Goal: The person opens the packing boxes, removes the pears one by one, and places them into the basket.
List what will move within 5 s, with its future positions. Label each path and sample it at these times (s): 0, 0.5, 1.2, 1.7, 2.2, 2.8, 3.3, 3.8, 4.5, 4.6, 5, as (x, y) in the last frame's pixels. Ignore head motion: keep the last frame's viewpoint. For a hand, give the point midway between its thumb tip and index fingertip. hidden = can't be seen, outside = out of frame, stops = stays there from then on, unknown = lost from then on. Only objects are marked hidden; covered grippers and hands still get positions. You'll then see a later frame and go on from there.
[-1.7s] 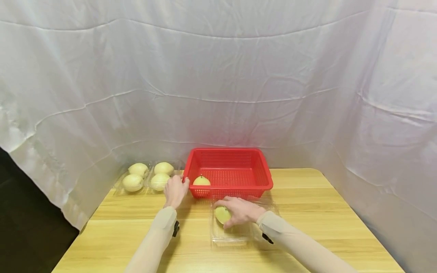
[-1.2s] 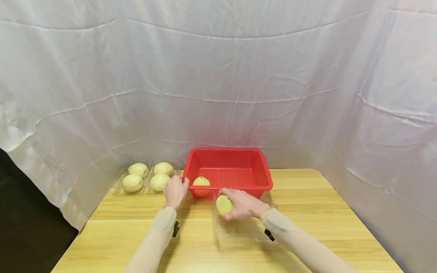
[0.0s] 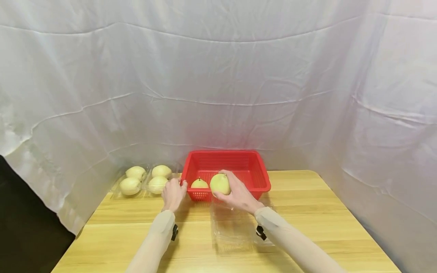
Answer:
yellow pear: (220, 184) (222, 175) (220, 178) (220, 178) (218, 180) (217, 181) (216, 182) (215, 184) stops
right hand: (218, 183) (220, 173) (219, 177) (218, 179) (216, 180) (215, 183) (215, 184) (214, 184) (217, 182) (217, 181) (221, 180)

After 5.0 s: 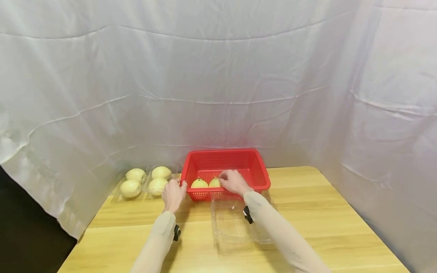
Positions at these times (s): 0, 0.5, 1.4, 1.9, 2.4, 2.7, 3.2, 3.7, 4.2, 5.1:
open clear plastic clamshell box: (242, 223) (242, 223) (242, 223) (242, 223) (245, 222) (245, 223) (249, 221) (249, 222) (247, 224) (259, 225)
right hand: (220, 179) (222, 183) (234, 197) (243, 209) (241, 216) (243, 217) (243, 221) (243, 221) (239, 225) (263, 222)

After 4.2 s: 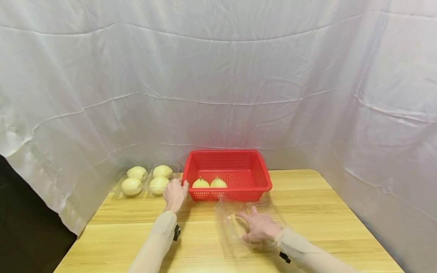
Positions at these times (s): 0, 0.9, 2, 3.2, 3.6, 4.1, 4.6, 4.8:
open clear plastic clamshell box: (249, 226) (261, 227) (300, 213) (304, 202) (303, 198) (302, 193) (300, 187) (300, 185)
right hand: (240, 226) (263, 223) (298, 208) (288, 199) (292, 208) (295, 200) (295, 191) (295, 188)

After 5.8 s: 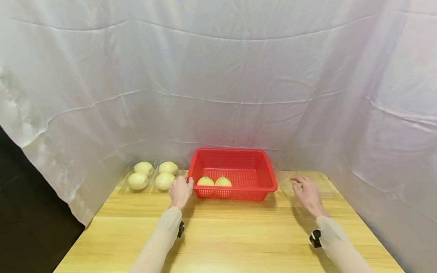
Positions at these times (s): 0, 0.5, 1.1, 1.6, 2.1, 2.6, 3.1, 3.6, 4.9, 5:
clear plastic box with two pears: (167, 176) (167, 176) (167, 176) (167, 176) (167, 176) (168, 177) (169, 178) (169, 180) (169, 197) (169, 200)
left hand: (192, 177) (192, 176) (190, 181) (179, 182) (177, 182) (178, 183) (176, 180) (176, 179) (170, 187) (170, 190)
right hand: (293, 181) (269, 188) stops

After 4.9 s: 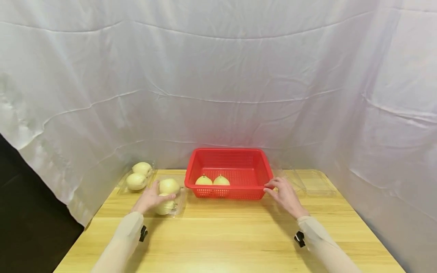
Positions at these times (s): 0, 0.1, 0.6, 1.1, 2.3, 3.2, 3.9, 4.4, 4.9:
clear plastic box with two pears: (167, 197) (167, 200) (169, 207) (170, 210) (201, 218) (217, 220) (219, 219) stops
left hand: (168, 187) (168, 190) (169, 198) (168, 200) (196, 205) (209, 207) (210, 211) (207, 221) (209, 229)
right hand: (266, 188) (266, 188) (266, 188) (265, 188) (266, 189) (255, 192) (220, 227) (210, 232) (210, 230)

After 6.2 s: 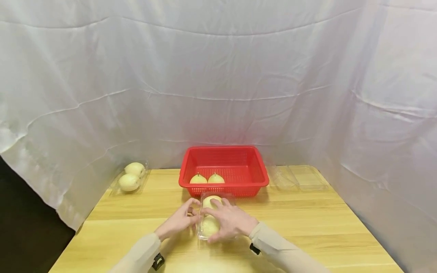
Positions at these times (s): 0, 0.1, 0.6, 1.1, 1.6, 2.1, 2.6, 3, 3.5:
left hand: (203, 212) (203, 207) (204, 199) (205, 200) (205, 198) (205, 198) (201, 205) (201, 210) (200, 210)

